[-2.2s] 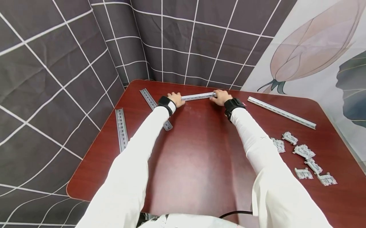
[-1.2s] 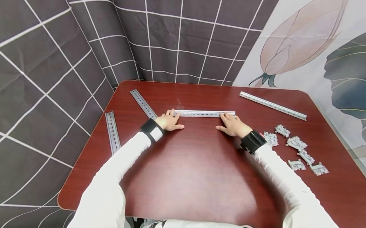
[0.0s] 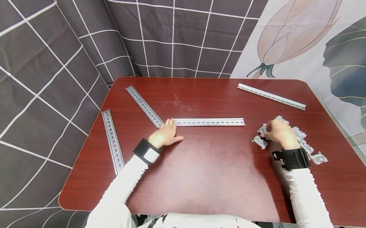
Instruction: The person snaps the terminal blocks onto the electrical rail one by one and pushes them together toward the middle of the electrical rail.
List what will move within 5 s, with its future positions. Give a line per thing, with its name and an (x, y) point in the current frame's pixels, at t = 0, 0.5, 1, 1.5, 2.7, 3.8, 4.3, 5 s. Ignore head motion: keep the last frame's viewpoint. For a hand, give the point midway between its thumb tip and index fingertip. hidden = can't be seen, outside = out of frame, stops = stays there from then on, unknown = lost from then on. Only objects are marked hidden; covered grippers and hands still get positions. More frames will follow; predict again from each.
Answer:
gray terminal block: (264, 130) (214, 120) (177, 121) (176, 121) hidden (177, 121) stops
gray terminal block: hidden (269, 132) (269, 132) (269, 132) (269, 132) (269, 132) (271, 133) (247, 122)
right hand: (267, 133) (217, 119) (183, 120) (179, 121) (178, 121) (271, 127) (276, 137) (250, 126)

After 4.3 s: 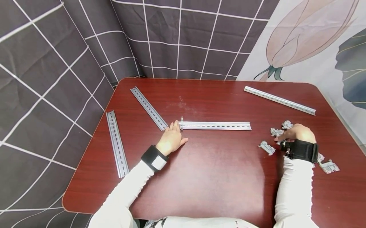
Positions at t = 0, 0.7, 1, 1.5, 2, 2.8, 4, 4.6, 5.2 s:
gray terminal block: (280, 139) (255, 127) (232, 125) (204, 125) (191, 124) stops
right hand: (285, 142) (258, 130) (235, 128) (209, 127) (197, 126) (193, 128) (194, 129) (193, 127) (201, 122)

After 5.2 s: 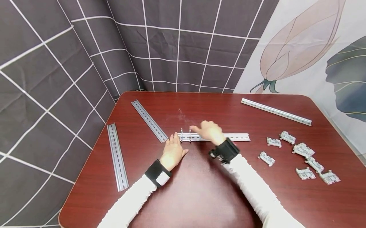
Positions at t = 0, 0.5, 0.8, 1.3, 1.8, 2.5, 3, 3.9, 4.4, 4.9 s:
gray terminal block: (274, 142) (274, 142) (272, 143) (270, 143) (258, 140) (240, 135) (240, 135) (239, 134) (238, 135) (233, 134)
right hand: (200, 132) (277, 143) (278, 145) (276, 147) unknown

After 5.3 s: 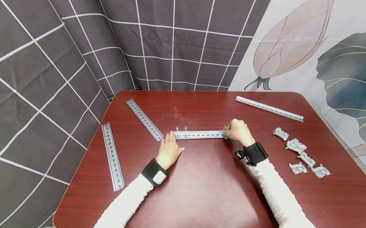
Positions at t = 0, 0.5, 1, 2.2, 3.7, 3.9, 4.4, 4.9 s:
gray terminal block: (186, 134) (186, 134) (186, 134) (186, 134) (192, 132) (194, 132) (201, 132) (204, 131)
gray terminal block: (225, 132) (221, 132) (216, 132) (209, 132) hidden hidden hidden hidden
right hand: (233, 132) (229, 132) (224, 132) (211, 131) (196, 136) (198, 136) (204, 136) (209, 135)

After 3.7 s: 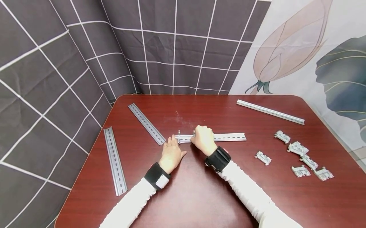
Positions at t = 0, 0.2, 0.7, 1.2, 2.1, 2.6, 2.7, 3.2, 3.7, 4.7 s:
gray terminal block: (194, 135) (196, 135) (203, 135) (206, 134) (210, 134) stops
right hand: (198, 138) (200, 139) (206, 138) (211, 138) (214, 138) (215, 138) (215, 138) (215, 137) (197, 138) (180, 138)

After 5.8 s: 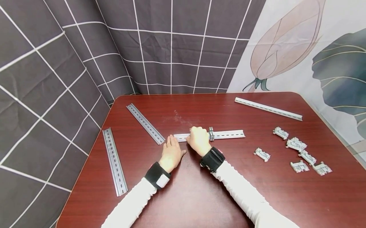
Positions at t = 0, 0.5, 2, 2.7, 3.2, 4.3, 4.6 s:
silver slotted electrical rail: (209, 136) (209, 136) (209, 136) (209, 136) (209, 136) (205, 126) (203, 118)
gray terminal block: (191, 134) (199, 133) (208, 131) (208, 132) (208, 132) (203, 124) (201, 116)
gray terminal block: (210, 134) (210, 134) (210, 134) (210, 134) (210, 134) (207, 125) (204, 116)
gray terminal block: (212, 134) (212, 134) (212, 134) (212, 134) (212, 134) (209, 124) (206, 116)
right hand: (193, 138) (202, 138) (213, 136) (214, 139) (214, 139) (224, 129) (221, 120)

